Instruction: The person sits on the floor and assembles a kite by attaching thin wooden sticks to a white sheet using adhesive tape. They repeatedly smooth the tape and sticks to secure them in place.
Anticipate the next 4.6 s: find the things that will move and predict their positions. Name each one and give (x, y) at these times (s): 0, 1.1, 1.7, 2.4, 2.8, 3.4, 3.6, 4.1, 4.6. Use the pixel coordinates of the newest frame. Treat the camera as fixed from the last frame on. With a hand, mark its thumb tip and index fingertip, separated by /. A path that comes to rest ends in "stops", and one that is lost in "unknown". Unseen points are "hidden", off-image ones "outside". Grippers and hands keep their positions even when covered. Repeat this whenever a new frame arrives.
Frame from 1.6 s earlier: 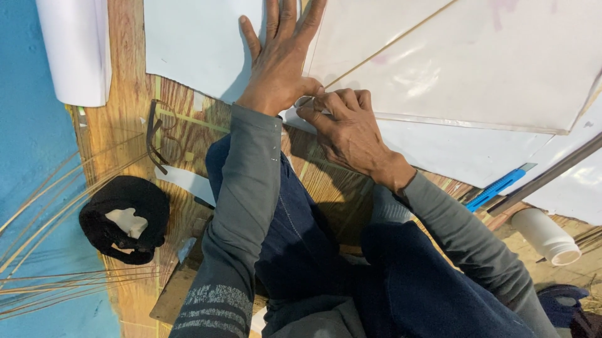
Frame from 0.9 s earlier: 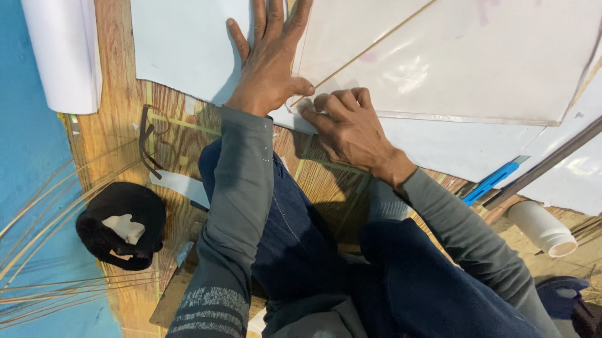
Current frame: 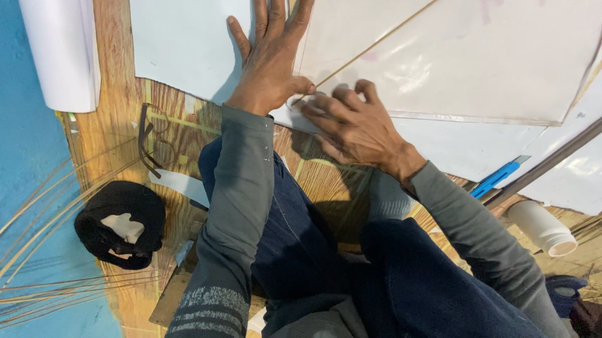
right hand: (319, 139)/(305, 106) (341, 143)/(334, 108) (324, 154)/(301, 112) (344, 148)/(333, 115) (352, 149)/(343, 110) (363, 153)/(358, 118) (368, 142)/(362, 104) (370, 148)/(365, 111) (383, 153)/(383, 116)

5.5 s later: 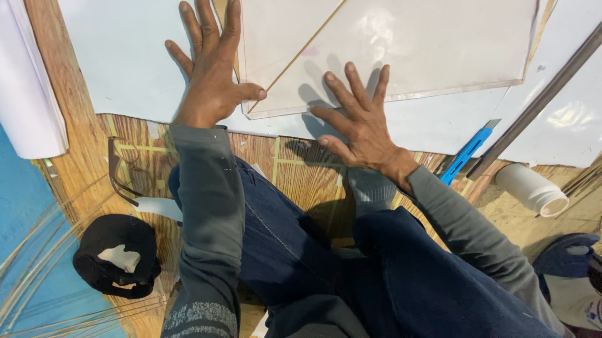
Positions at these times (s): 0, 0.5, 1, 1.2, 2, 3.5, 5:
white kite sheet with wooden spine: (382, 34) (382, 34) (382, 34) (382, 34) (382, 34) outside outside
left hand: (270, 84)/(234, 4) (267, 90)/(234, 0) (261, 97)/outside (266, 84)/outside (373, 101)/(370, 103) (357, 80)/(362, 58) (414, 56)/(438, 51)
right hand: (320, 140)/(309, 109) (334, 138)/(327, 109) (421, 110)/(421, 87) (481, 107)/(519, 87) (496, 109)/(545, 91) (503, 51)/(554, 26) (522, 47)/(567, 15)

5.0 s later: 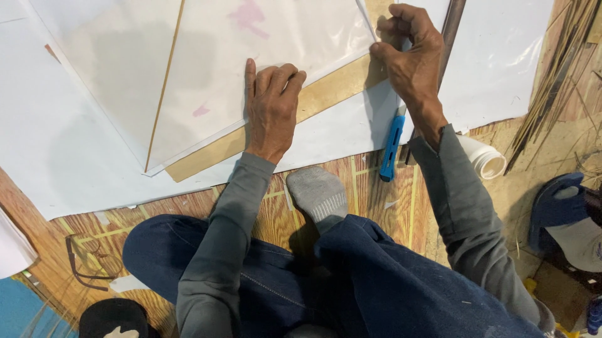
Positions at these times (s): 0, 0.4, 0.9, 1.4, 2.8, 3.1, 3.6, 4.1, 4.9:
white kite sheet with wooden spine: (202, 56) (204, 56) (206, 58) (209, 57) (212, 58) (212, 61) (224, 50) (223, 54) (221, 58)
left hand: (287, 85)/(300, 76) (285, 106)/(271, 82) (250, 112)/(246, 96) (247, 112)/(247, 97) (294, 137)/(252, 106) (239, 147)/(207, 113) (239, 127)/(231, 130) (250, 120)/(245, 127) (244, 125)/(244, 121)
right hand: (377, 45)/(392, 10) (377, 41)/(390, 8) (375, 41)/(390, 10) (338, 60)/(373, 31) (376, 45)/(411, 19) (316, 72)/(345, 40) (366, 27)/outside (286, 126)/(279, 95) (306, 101)/(314, 46)

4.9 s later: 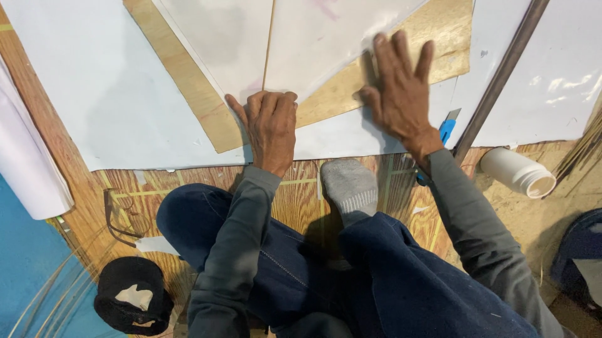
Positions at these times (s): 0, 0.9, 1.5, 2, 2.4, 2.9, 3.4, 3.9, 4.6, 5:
left hand: (293, 106)/(295, 102) (303, 110)/(295, 97) (329, 90)/(329, 88) (330, 93)/(332, 89) (336, 79)/(336, 82) (331, 78)/(331, 84) (328, 76)/(327, 84) (331, 73)/(326, 83) (309, 105)/(300, 108) (303, 101)/(295, 109)
right hand: (360, 91)/(378, 36) (360, 87)/(372, 50) (386, 39)/(397, 10) (387, 39)/(398, 11) (383, 41)/(398, 12) (384, 40)/(397, 11) (383, 40)/(400, 9) (343, 69)/(401, 1) (353, 57)/outside (353, 52)/outside

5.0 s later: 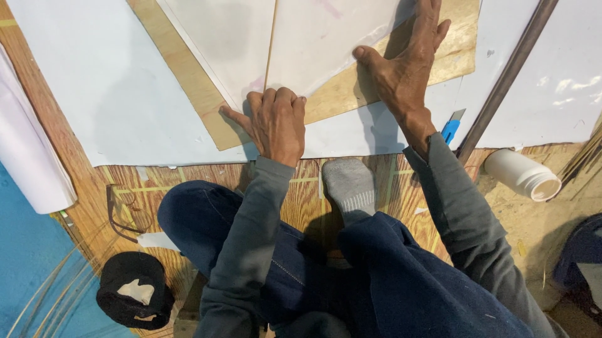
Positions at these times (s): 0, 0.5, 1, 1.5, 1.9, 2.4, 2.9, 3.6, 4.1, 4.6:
left hand: (304, 100)/(295, 108) (300, 100)/(291, 114) (293, 114)/(279, 115) (281, 123)/(276, 116) (278, 121)/(276, 115) (275, 131)/(258, 106) (264, 124)/(251, 99) (251, 133)/(198, 107) (254, 130)/(199, 105) (233, 132)/(208, 112)
right hand: (355, 51)/outside (312, 79)/(365, 17) (392, 38)/outside (412, 13)/outside (313, 85)/(348, 37) (293, 97)/(327, 49) (332, 58)/(400, 4) (217, 110)/(209, 61) unknown

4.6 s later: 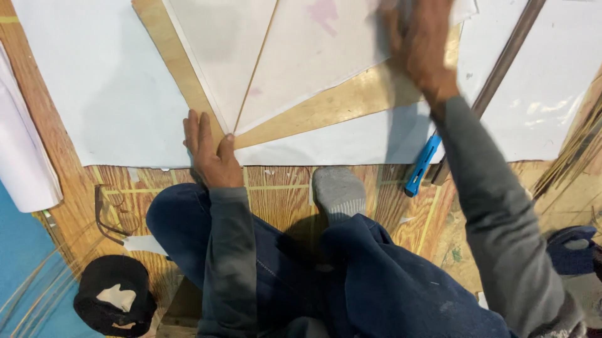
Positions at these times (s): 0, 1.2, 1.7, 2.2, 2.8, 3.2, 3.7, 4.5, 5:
left hand: (230, 135)/(207, 114) (316, 118)/(315, 92) (322, 111)/(325, 85) (319, 114)/(317, 88) (320, 116)/(318, 87) (320, 116)/(320, 87) (321, 118)/(318, 88) (262, 113)/(225, 96) (264, 113)/(224, 99)

